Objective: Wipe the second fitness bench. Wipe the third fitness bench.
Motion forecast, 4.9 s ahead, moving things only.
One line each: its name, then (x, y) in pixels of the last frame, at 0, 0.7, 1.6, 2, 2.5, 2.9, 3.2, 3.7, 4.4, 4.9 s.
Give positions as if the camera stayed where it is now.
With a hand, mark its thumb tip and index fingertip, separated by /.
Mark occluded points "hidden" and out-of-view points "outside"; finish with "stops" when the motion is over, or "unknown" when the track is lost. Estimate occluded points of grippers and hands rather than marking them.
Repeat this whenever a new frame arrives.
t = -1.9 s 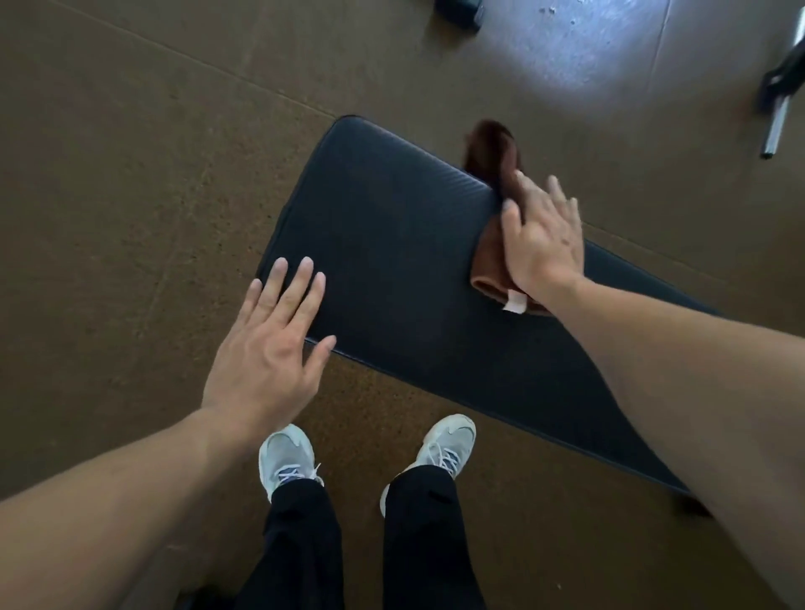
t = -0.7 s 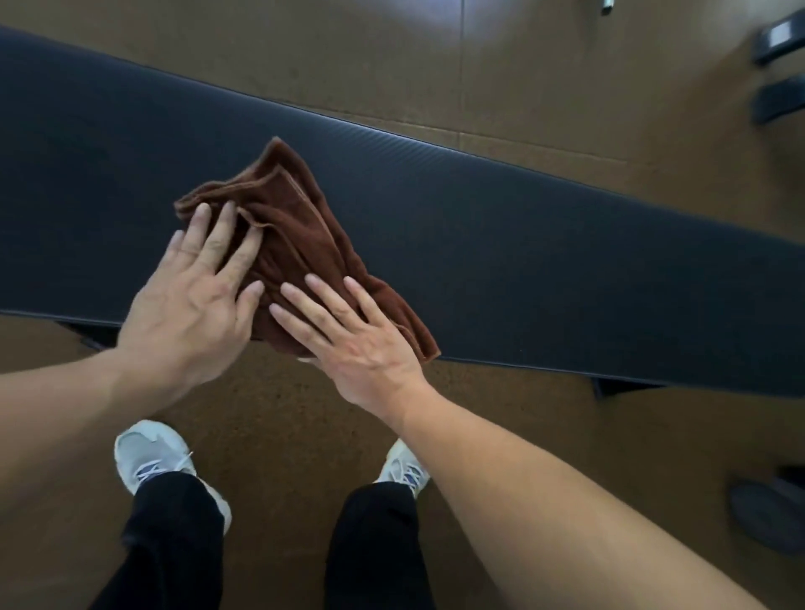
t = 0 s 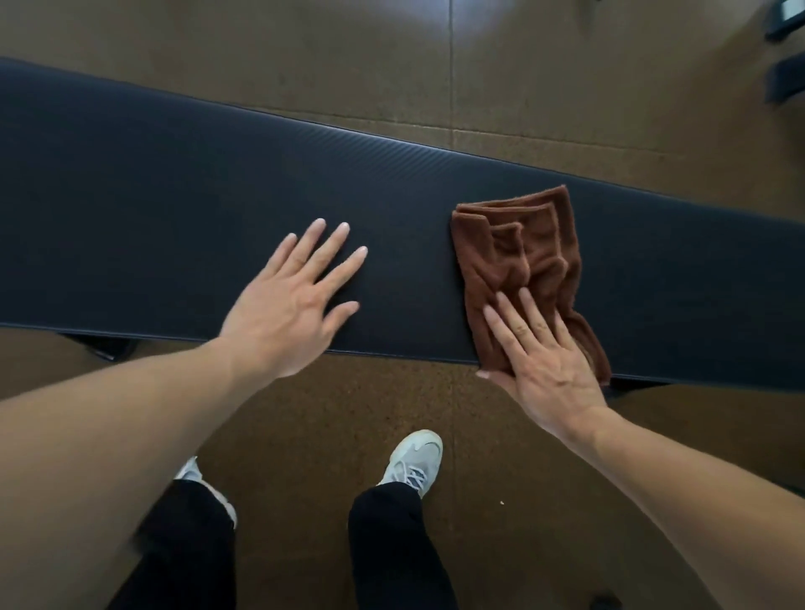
brown cleaning towel: (525, 277) outside (418, 187) (658, 238) (507, 274) (84, 232) outside outside hidden hidden
left hand: (355, 295)/(357, 240) outside (343, 237)/(335, 161) (478, 281)/(460, 180) (353, 294)/(351, 221) outside outside outside unknown
right hand: (483, 367)/(495, 302) outside (399, 140)/(403, 132) (660, 215)/(682, 195) (444, 324)/(466, 292) (31, 314)/(35, 256) outside outside unknown

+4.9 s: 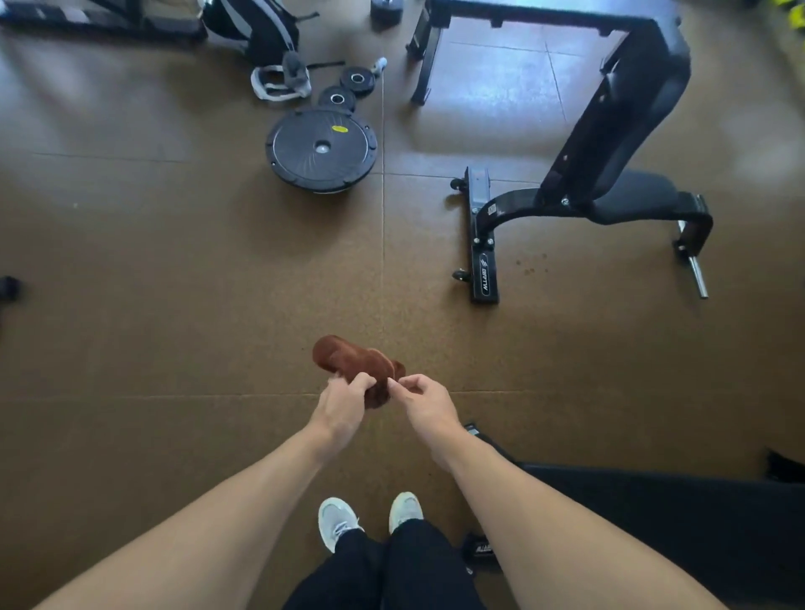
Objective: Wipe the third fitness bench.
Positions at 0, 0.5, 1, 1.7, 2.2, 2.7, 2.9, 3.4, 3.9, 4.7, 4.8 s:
brown cleaning towel: (362, 367) (452, 304) (567, 226) (712, 186) (711, 147) (656, 174) (647, 183) (631, 191) (637, 193) (648, 189) (664, 193)
left hand: (369, 373)/(372, 384) (452, 252)/(442, 277) (573, 188)/(558, 210) (742, 146)/(712, 170) (705, 134)/(692, 140) (656, 181)/(629, 174) (643, 192)/(629, 189) (616, 186)/(605, 182) (602, 192)/(591, 181) (624, 191)/(592, 180) (629, 192)/(592, 179)
right hand: (388, 378)/(392, 388) (454, 272)/(451, 289) (585, 219)/(594, 220) (722, 180)/(694, 194) (718, 146)/(727, 145) (675, 185)/(675, 180) (666, 194)/(663, 187) (617, 195)/(622, 178) (638, 181)/(634, 173) (647, 170)/(640, 170) (666, 174)/(658, 174)

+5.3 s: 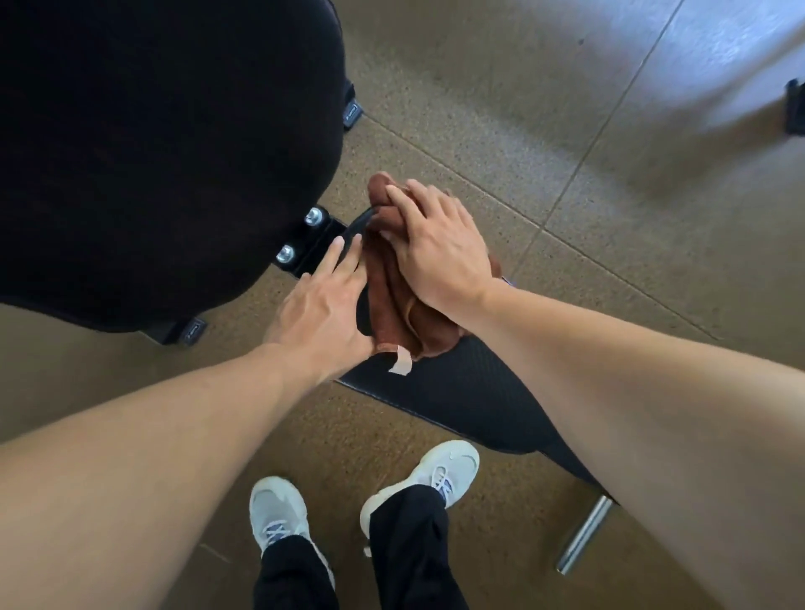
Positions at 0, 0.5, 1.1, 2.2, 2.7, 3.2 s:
brown cleaning towel: (409, 283) (380, 315) (442, 365) (500, 384) (393, 324) hidden
left hand: (404, 335)/(369, 242) (274, 393)/(248, 331) (320, 398)/(325, 328) (444, 357)/(433, 255) (423, 45)/outside unknown
right hand: (388, 227)/(396, 190) (334, 323)/(340, 275) (422, 425)/(392, 376) (563, 337)/(567, 316) (429, 305)/(435, 231) unknown

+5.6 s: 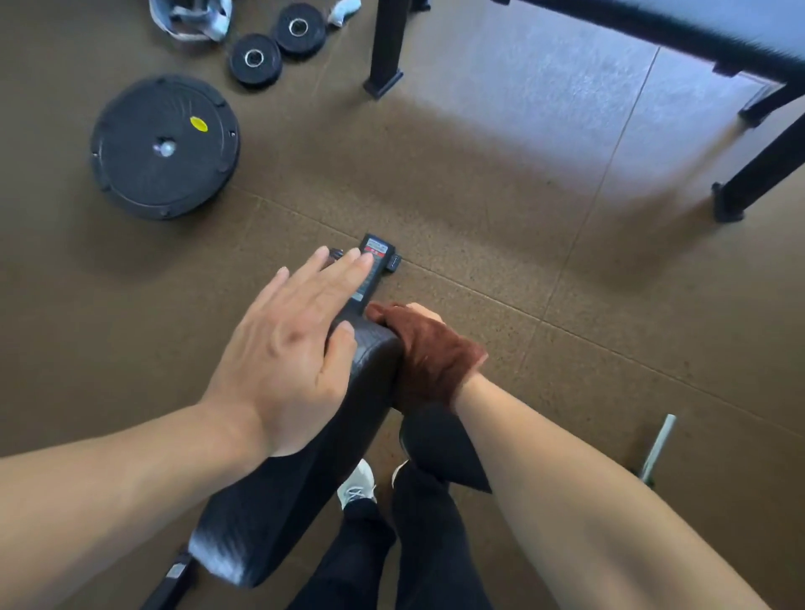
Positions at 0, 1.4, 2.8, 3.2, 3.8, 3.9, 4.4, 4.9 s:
brown cleaning towel: (428, 352) (400, 385) hidden hidden (327, 487) (321, 530) outside outside
left hand: (340, 325)/(365, 252) (344, 316)/(360, 326) unknown
right hand: (379, 368)/(375, 319) (400, 333)/(384, 331) unknown

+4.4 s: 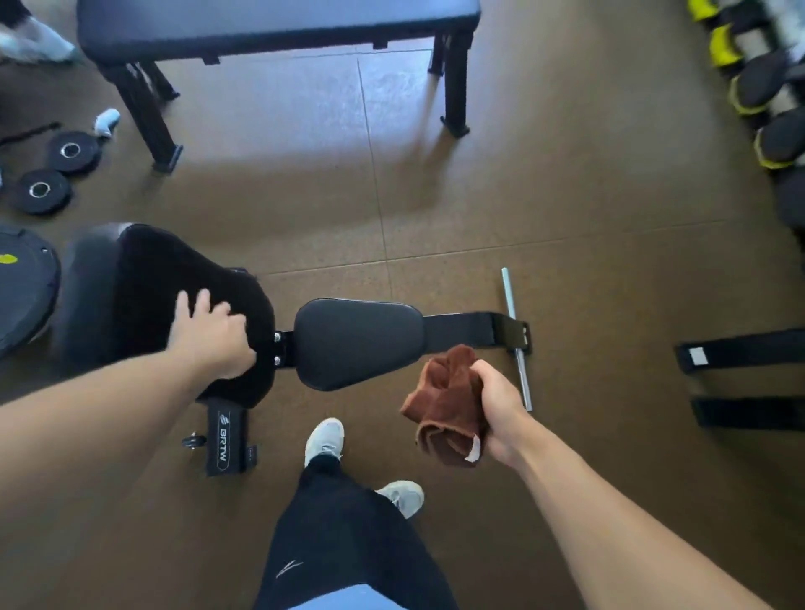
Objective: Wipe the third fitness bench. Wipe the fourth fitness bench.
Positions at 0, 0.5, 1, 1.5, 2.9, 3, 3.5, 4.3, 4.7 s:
brown cleaning towel: (447, 405) (560, 278) (644, 156) (722, 63) outside outside outside outside outside
left hand: (256, 344)/(236, 320) (581, 237)/(572, 267) (650, 130)/(646, 150) (710, 39)/(704, 46) outside outside outside outside outside
right hand: (469, 365)/(440, 381) (574, 248)/(561, 230) (656, 135)/(649, 123) (743, 25)/(711, 67) outside outside outside outside outside

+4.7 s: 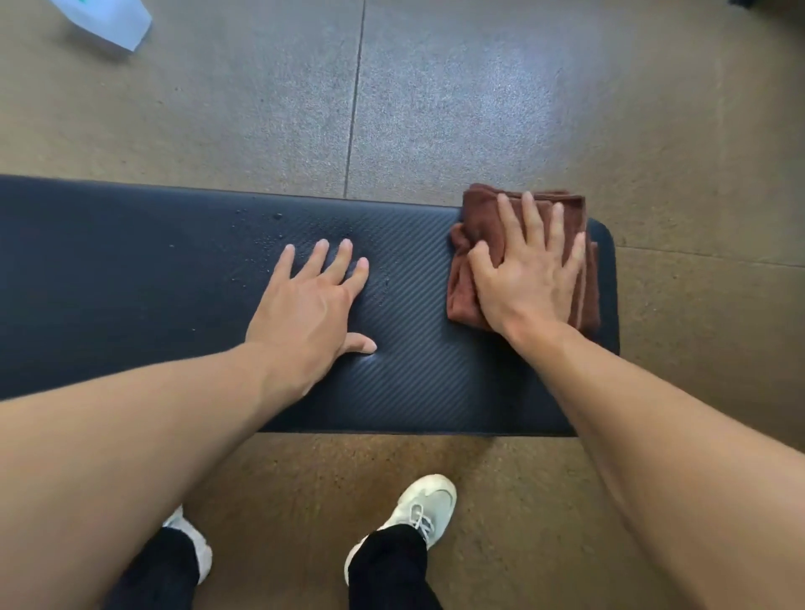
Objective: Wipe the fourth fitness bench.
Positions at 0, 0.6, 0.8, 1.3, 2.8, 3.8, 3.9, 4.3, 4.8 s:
brown cleaning towel: (522, 262) (411, 248) (228, 300) (294, 235) (546, 338) outside (31, 236) (352, 260) (170, 206)
left hand: (383, 336)/(366, 249) (158, 330)/(169, 273) (103, 302)/(122, 251) (80, 288)/(77, 220) (422, 326)/(399, 220) outside outside (35, 340)/outside (41, 346)/outside
right hand: (482, 247)/(506, 202) (374, 211)/(409, 182) (171, 301)/(203, 242) (251, 195)/(294, 189) (508, 328)/(543, 283) outside outside (315, 236)/(370, 206) (133, 174)/(155, 161)

